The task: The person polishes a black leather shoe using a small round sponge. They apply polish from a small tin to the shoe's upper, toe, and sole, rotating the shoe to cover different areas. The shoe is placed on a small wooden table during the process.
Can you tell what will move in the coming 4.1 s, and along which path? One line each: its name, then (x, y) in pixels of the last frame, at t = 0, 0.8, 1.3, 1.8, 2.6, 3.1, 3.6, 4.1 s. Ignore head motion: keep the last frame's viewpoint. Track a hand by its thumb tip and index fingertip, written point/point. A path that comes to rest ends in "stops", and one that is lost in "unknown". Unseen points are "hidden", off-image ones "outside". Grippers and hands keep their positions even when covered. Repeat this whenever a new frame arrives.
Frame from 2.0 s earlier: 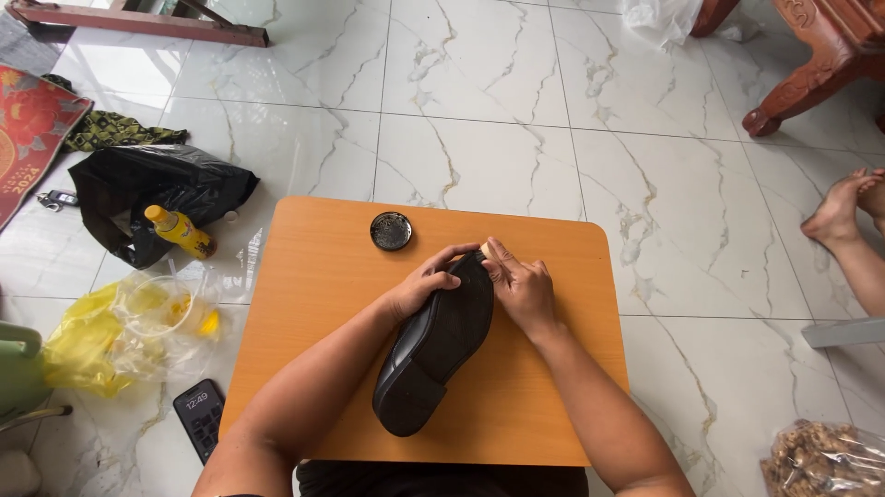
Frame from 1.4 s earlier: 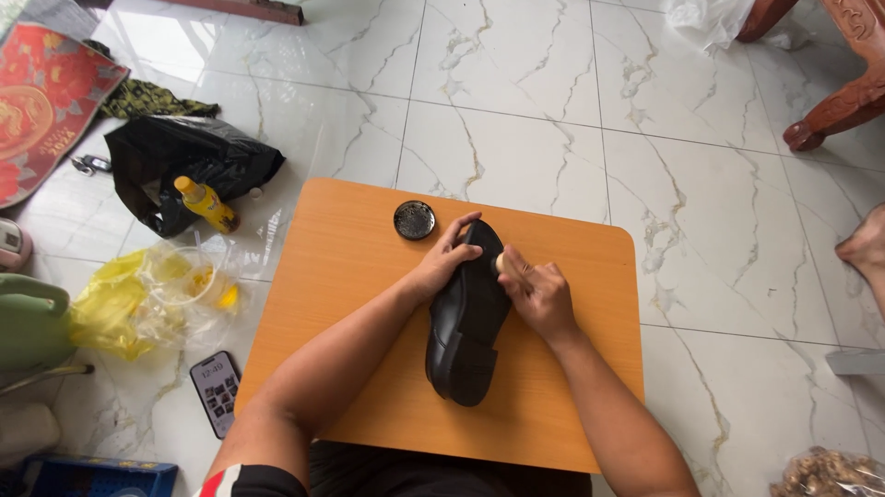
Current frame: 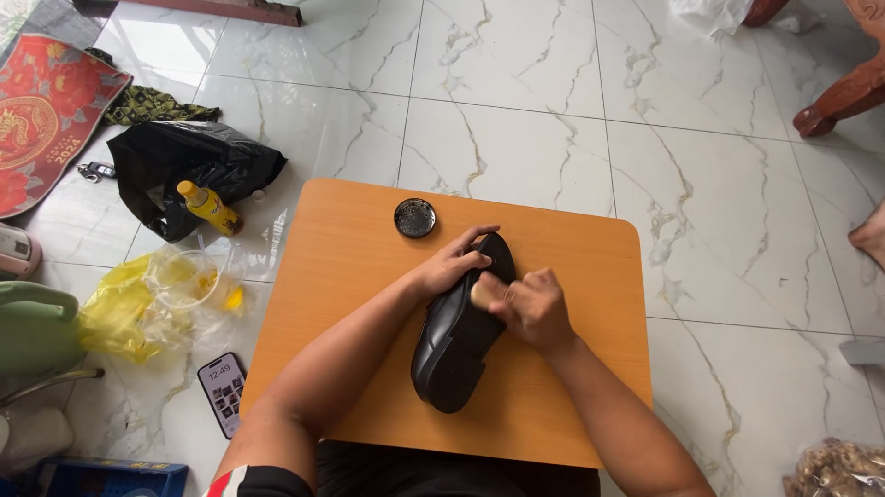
black leather shoe: (460, 326) (465, 323) (463, 323) (471, 320) (469, 326) (475, 330) (475, 308) (478, 303)
small wooden polish brush: (489, 297) (506, 271) (473, 326) (512, 264) (498, 283) (520, 244) (522, 253) (510, 300)
left hand: (485, 260)/(500, 227) (490, 246)/(504, 225) (480, 242)/(503, 231) (478, 244)/(503, 224) (484, 244)/(507, 226) (501, 269)/(508, 230) (461, 247)/(473, 203) (466, 240)/(468, 203)
right hand: (483, 312)/(492, 293) (498, 282)/(504, 260) (467, 343)/(462, 308) (508, 277)/(509, 246) (490, 297)/(503, 290) (526, 249)/(519, 232) (530, 257)/(516, 245) (509, 307)/(513, 314)

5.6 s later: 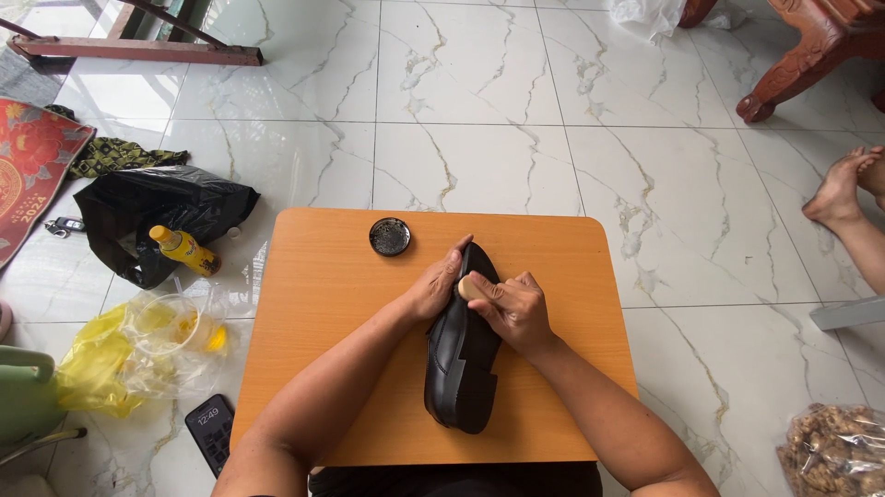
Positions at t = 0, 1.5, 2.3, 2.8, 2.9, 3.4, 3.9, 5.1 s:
black leather shoe: (463, 340) (464, 310) (461, 325) (463, 325) (463, 322) (455, 313) (453, 312) (463, 333)
small wooden polish brush: (476, 291) (503, 257) (506, 256) (507, 257) (506, 258) (501, 284) (484, 332) (469, 349)
left hand: (455, 252)/(473, 235) (441, 270)/(447, 218) (459, 270)/(469, 231) (459, 272)/(470, 238) (456, 267)/(467, 235) (449, 260)/(456, 226) (449, 257)/(454, 224) (467, 262)/(481, 246)
right hand: (470, 305)/(470, 274) (516, 260)/(504, 242) (518, 260)/(501, 245) (518, 264)/(503, 247) (518, 266)/(505, 248) (499, 297)/(497, 264) (483, 347)/(469, 313) (466, 362)/(457, 331)

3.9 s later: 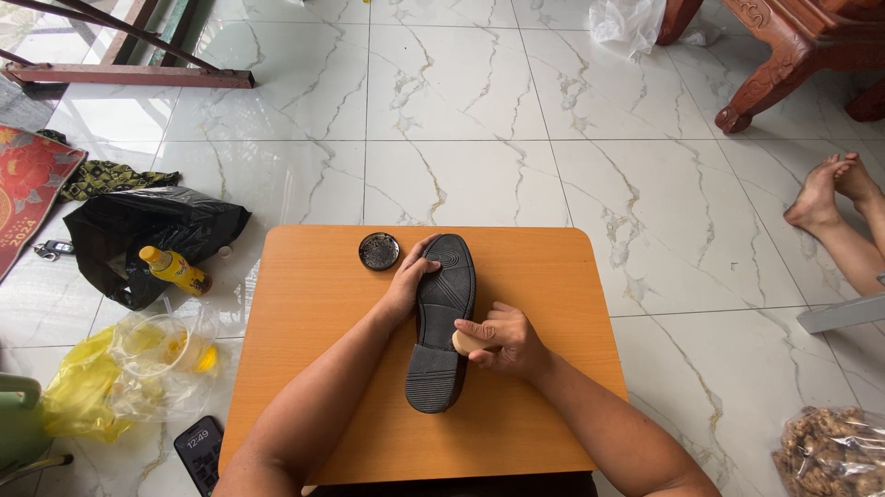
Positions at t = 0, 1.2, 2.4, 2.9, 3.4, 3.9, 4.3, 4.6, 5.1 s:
black leather shoe: (441, 323) (451, 344) (458, 354) (471, 338) (472, 331) (470, 330) (463, 330) (466, 332) (471, 335)
small wooden polish brush: (470, 342) (455, 359) (441, 346) (478, 295) (482, 287) (484, 284) (484, 285) (491, 275) (515, 257)
left hand: (435, 269)/(440, 236) (453, 273)/(466, 257) (461, 272)/(478, 270) (460, 279)/(471, 254) (461, 295)/(474, 257) (463, 300)/(476, 259) (465, 295)/(479, 256) (463, 296)/(480, 259) (467, 302)/(484, 274)
right hand: (469, 357)/(455, 324) (453, 372)/(442, 341) (439, 354)/(436, 328) (474, 308)/(480, 276) (484, 298)/(487, 271) (482, 292)/(485, 268) (480, 293)/(487, 268) (493, 282)/(498, 261) (515, 261)/(520, 253)

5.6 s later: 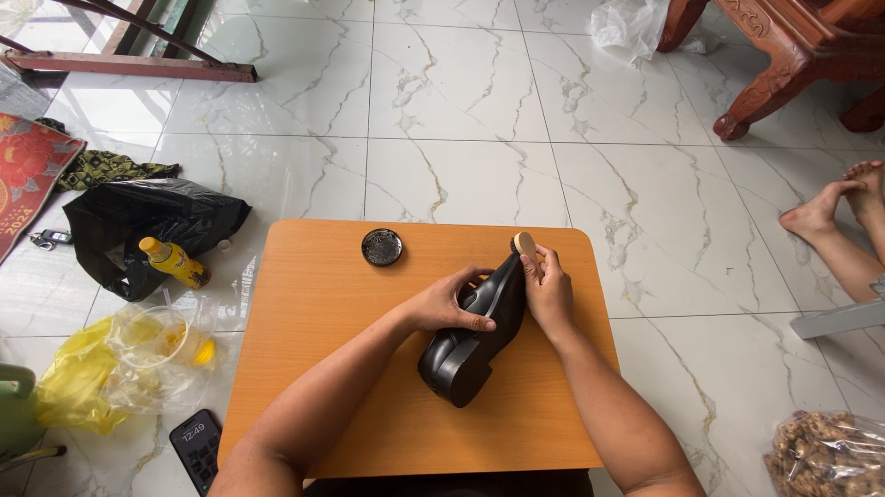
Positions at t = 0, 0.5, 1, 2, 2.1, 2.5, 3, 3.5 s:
black leather shoe: (477, 329) (473, 320) (468, 299) (441, 334) (436, 331) (449, 328) stops
small wooden polish brush: (526, 250) (525, 249) (528, 252) (507, 269) (495, 279) (502, 262) (523, 13) (507, 248)
left hand: (490, 331)/(489, 274) (485, 313)/(486, 264) (462, 291)/(465, 244) (452, 280)/(473, 279) (434, 277)/(462, 278) (462, 262)/(473, 260) (464, 259)/(479, 276) (457, 262)/(467, 268)
right hand: (523, 256)/(530, 249) (527, 257)/(529, 254) (532, 261)/(514, 269) (512, 280)/(497, 288) (499, 293)/(491, 295) (501, 274)/(500, 273) (545, 40)/(499, 66) (513, 261)/(512, 233)

